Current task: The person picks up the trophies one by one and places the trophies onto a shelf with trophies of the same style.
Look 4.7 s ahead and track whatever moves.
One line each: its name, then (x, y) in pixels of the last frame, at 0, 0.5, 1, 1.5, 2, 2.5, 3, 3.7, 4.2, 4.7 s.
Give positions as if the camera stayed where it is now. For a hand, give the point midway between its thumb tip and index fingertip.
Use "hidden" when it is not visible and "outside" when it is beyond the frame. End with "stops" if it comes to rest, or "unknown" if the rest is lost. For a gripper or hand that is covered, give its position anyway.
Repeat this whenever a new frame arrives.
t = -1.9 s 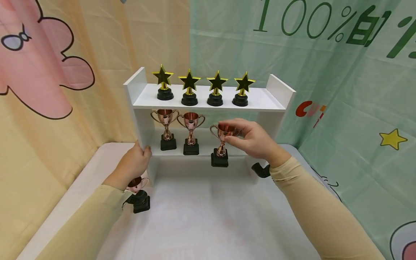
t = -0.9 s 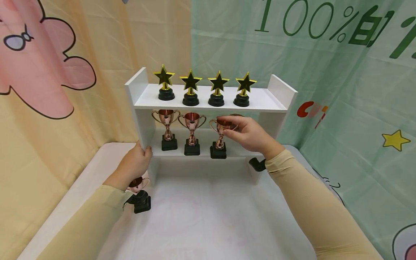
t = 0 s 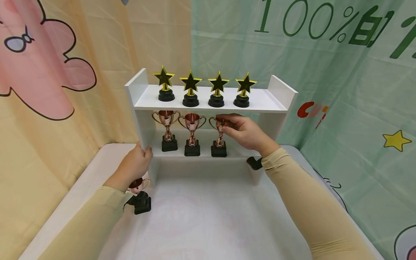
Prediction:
right hand: (218, 123) (218, 123) (218, 123) (218, 123) (217, 122) (218, 123) (222, 124) (239, 125) (276, 127) (274, 136)

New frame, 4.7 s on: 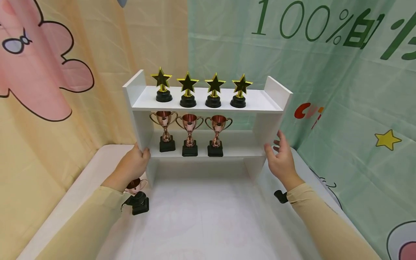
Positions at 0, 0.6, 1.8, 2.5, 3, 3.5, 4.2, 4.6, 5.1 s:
left hand: (144, 143) (144, 142) (141, 143) (127, 181) (130, 184) stops
right hand: (270, 136) (261, 144) stops

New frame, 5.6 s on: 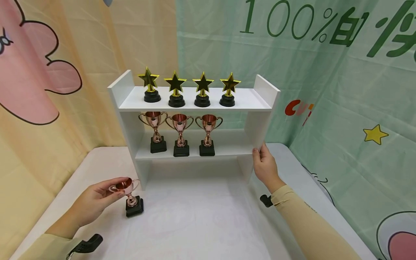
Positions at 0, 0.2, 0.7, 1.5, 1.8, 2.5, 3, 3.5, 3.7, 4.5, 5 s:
bronze cup trophy with black base: (130, 197) (131, 197) (136, 196) (158, 192) (172, 190) (203, 174) (220, 164) (231, 149) (233, 144) (239, 139) (240, 138)
left hand: (123, 188) (124, 188) (129, 186) (154, 183) (168, 179) (203, 165) (221, 154) (233, 137) (236, 132) (243, 128) (244, 125)

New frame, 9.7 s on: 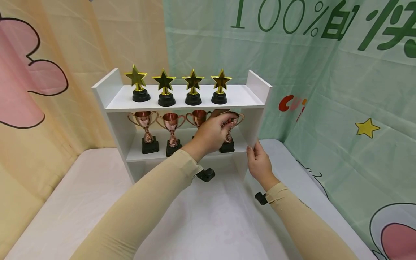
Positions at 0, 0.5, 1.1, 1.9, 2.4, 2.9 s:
left hand: (235, 120) (234, 120) (235, 119) (231, 121) (229, 134) (210, 162)

